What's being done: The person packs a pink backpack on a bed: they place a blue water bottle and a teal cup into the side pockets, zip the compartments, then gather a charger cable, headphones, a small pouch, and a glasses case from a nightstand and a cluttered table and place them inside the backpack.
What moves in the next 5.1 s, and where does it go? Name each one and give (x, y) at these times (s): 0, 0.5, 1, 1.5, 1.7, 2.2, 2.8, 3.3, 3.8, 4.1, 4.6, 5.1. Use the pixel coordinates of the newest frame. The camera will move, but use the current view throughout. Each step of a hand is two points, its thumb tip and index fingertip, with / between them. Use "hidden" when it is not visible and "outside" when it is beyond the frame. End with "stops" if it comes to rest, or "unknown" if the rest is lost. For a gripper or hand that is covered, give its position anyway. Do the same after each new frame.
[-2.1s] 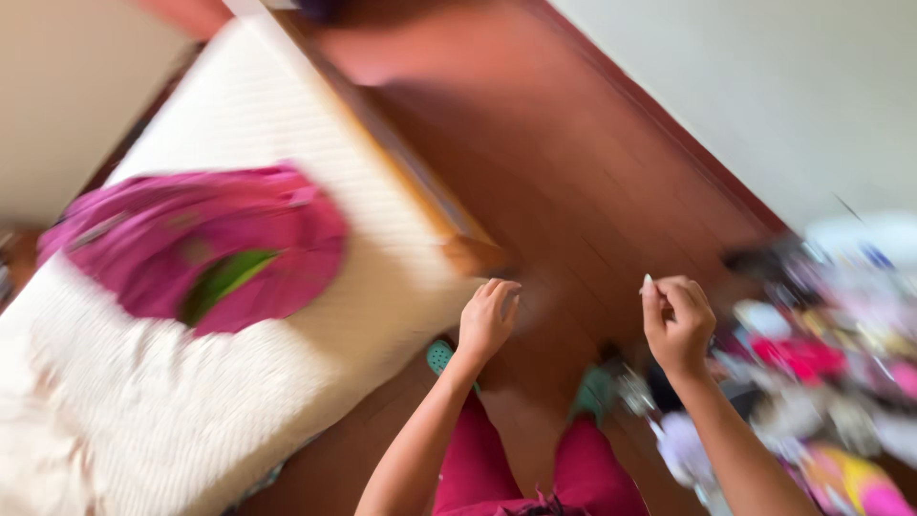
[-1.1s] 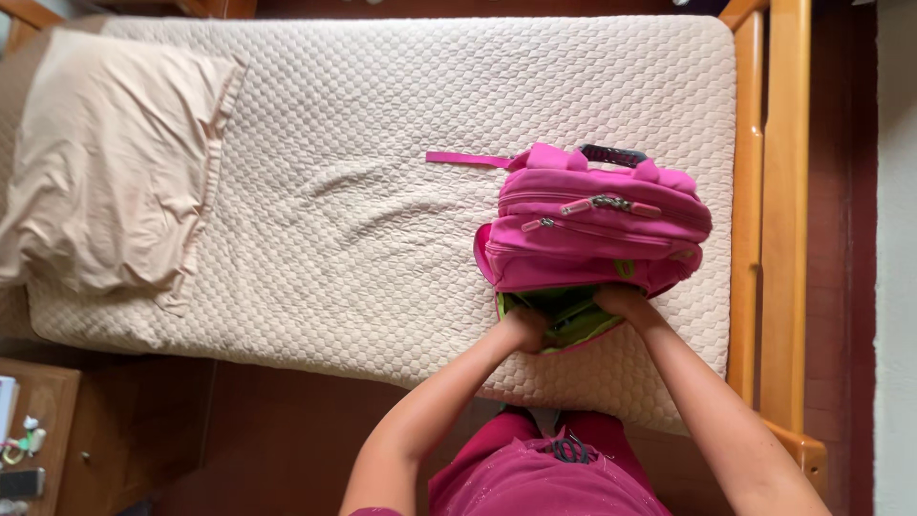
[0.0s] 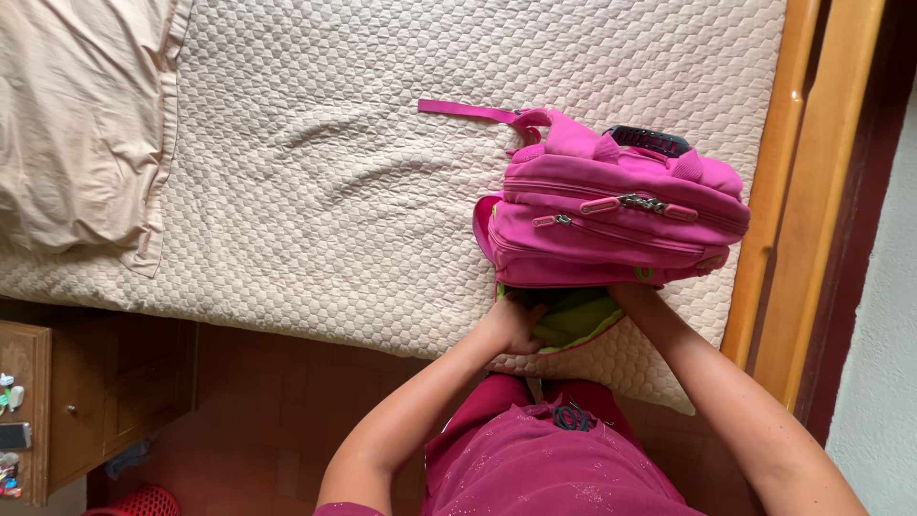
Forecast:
pink backpack: (613, 229) (609, 220) (605, 214) (603, 207) stops
bunch of pens: hidden hidden hidden hidden hidden (553, 308) (433, 424) (250, 501) (100, 451) (26, 415) outside (3, 369)
left hand: (550, 345)/(550, 306) (540, 245)/(547, 219) (545, 259)/(549, 252) (555, 277)/(564, 261) (556, 283)/(566, 256) (482, 247)/(497, 242) (401, 409)/(428, 368) (253, 461)/(247, 439) (121, 459)/(133, 442) (33, 419)/(27, 410) (22, 374)/(7, 368) (25, 387)/(11, 377)
right hand: (586, 242)/(587, 214) (546, 287)/(539, 244) (576, 294)/(558, 283) (556, 272)/(551, 262) (561, 264)/(560, 255) (598, 266)/(593, 259) (409, 361)/(400, 351) (192, 512)/outside (69, 430)/(80, 439) (7, 381)/(2, 367) outside outside/(0, 336)

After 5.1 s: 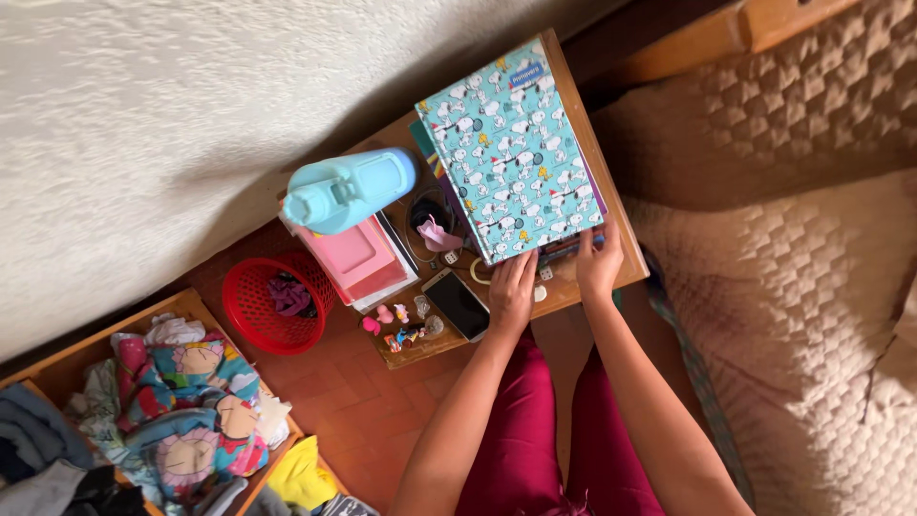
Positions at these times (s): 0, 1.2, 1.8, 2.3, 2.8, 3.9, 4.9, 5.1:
bunch of pens: (565, 249) (562, 230) stops
left hand: (533, 265)/(537, 242) (530, 273)/(540, 254) outside outside outside outside outside outside
right hand: (582, 210)/(594, 199) (602, 231)/(618, 216) outside outside outside outside outside outside

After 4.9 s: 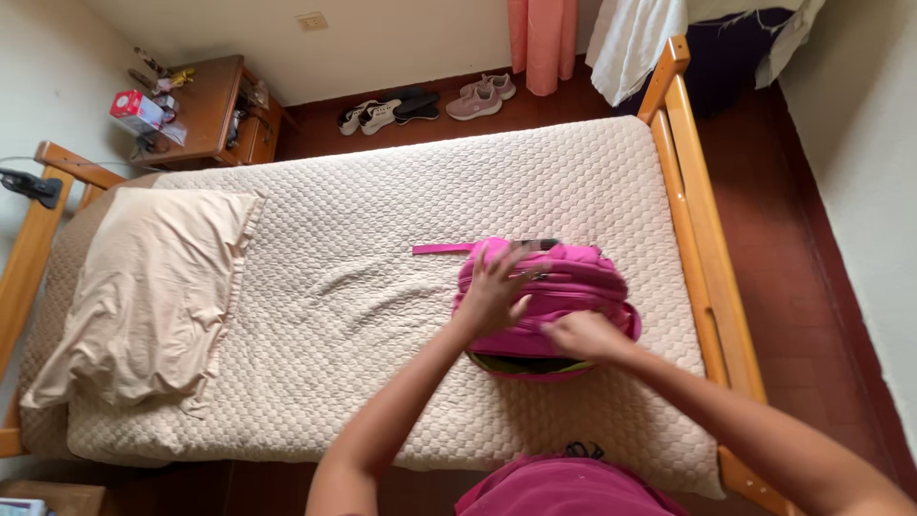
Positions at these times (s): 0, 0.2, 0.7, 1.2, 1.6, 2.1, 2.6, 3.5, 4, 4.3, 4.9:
pink backpack: (547, 305) (544, 304) (541, 302) (537, 306) (547, 308) (564, 310) (555, 316) (549, 305) (557, 323) (556, 320) (553, 307)
light blue glasses case: hidden hidden hidden hidden hidden hidden hidden hidden hidden (539, 355) (512, 350)
left hand: (531, 301)/(544, 268) (559, 340)/(550, 320) (568, 333)/(559, 336) (466, 298)/(468, 305) (464, 313)/(458, 324) (480, 298)/(474, 313) (529, 381)/(542, 365) (569, 362)/(573, 344) (579, 412)/(592, 389) (558, 392)/(563, 372) (485, 336)/(485, 319)
right hand: (538, 327)/(556, 342) (553, 330)/(569, 339) (563, 333)/(559, 322) (560, 341)/(565, 313) (482, 312)/(484, 304) (530, 339)/(539, 338) (536, 318)/(509, 300) (525, 277)/(497, 266) (540, 353)/(520, 336) (546, 369)/(522, 336) (539, 323)/(516, 330)

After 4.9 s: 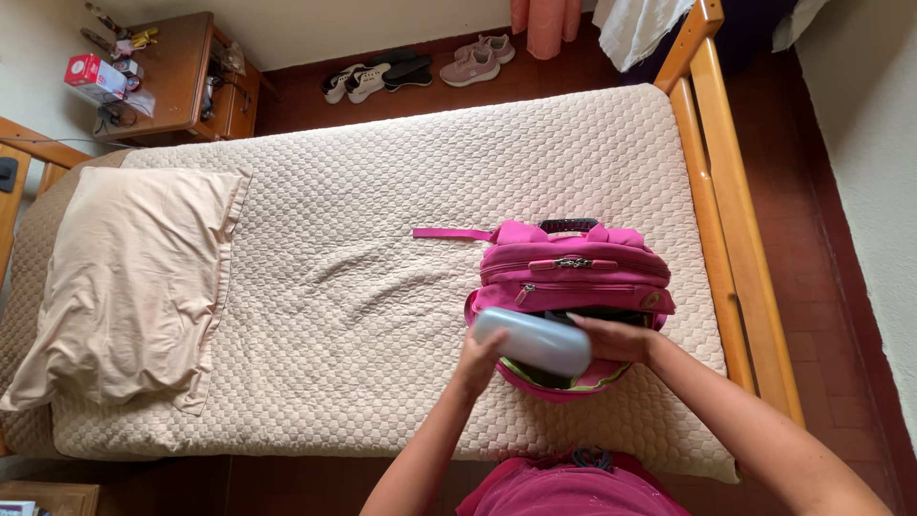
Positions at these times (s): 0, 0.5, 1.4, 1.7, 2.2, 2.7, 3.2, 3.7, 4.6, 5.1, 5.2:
pink backpack: (573, 294) (577, 299) (552, 271) stops
light blue glasses case: (532, 341) (472, 335) (550, 330) outside outside outside outside outside outside outside outside
lilac paddle hairbrush: hidden hidden (749, 483) outside outside outside outside outside outside hidden hidden
left hand: (504, 328)/(501, 308) (446, 313)/(467, 304) (558, 318)/(551, 285) outside outside outside outside outside outside outside outside
right hand: (565, 315)/(537, 321) (535, 287)/(530, 257) outside outside outside outside outside outside outside outside outside

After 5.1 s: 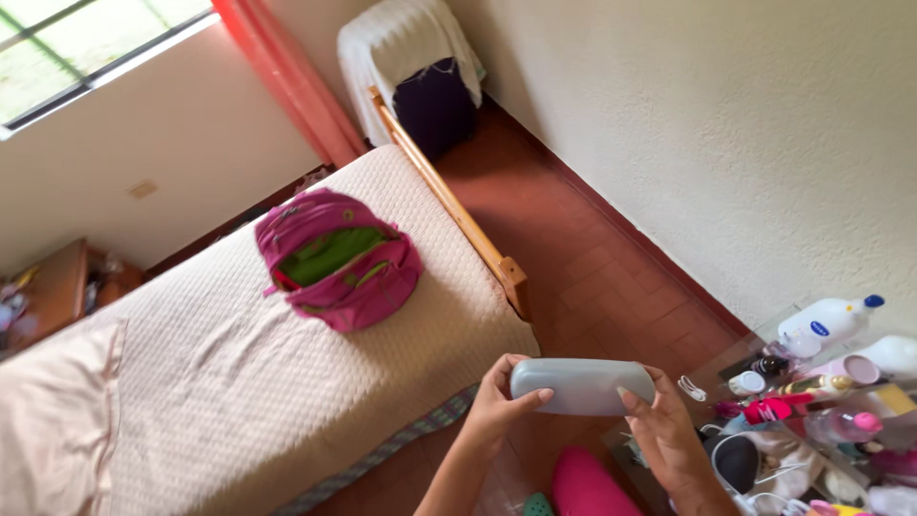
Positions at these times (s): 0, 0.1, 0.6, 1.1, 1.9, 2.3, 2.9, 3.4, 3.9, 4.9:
light blue glasses case: (582, 387) (579, 371) (560, 261) (502, 143) (351, 26) (289, 65) (169, 114) (51, 178) (59, 250) (30, 255)
left hand: (549, 393)/(535, 366) (545, 370)/(534, 347) (551, 246)/(544, 237) (479, 138)/(477, 148) (354, 39)/(329, 21) (297, 75)/(269, 63) (155, 119)/(154, 135) (44, 189)/(37, 204) (54, 263)/(60, 276) (30, 276)/(36, 282)
right hand: (628, 394)/(628, 366) (623, 376)/(630, 346) (570, 232)/(569, 226) (501, 125)/(498, 130) (349, 19)/(347, 26) (304, 57)/(276, 62) (184, 107)/(150, 99) (62, 162)/(27, 168) (66, 249)/(54, 244) (37, 254)/(31, 239)

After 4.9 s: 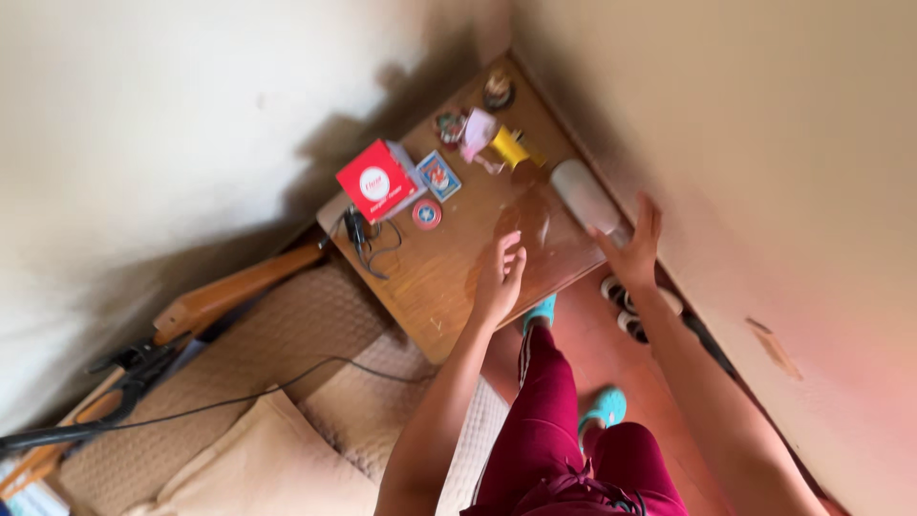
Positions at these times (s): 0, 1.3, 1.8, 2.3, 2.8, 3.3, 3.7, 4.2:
left hand: (524, 249)/(518, 231) outside outside outside outside outside outside outside
right hand: (587, 221)/(635, 178) outside outside outside outside outside outside outside

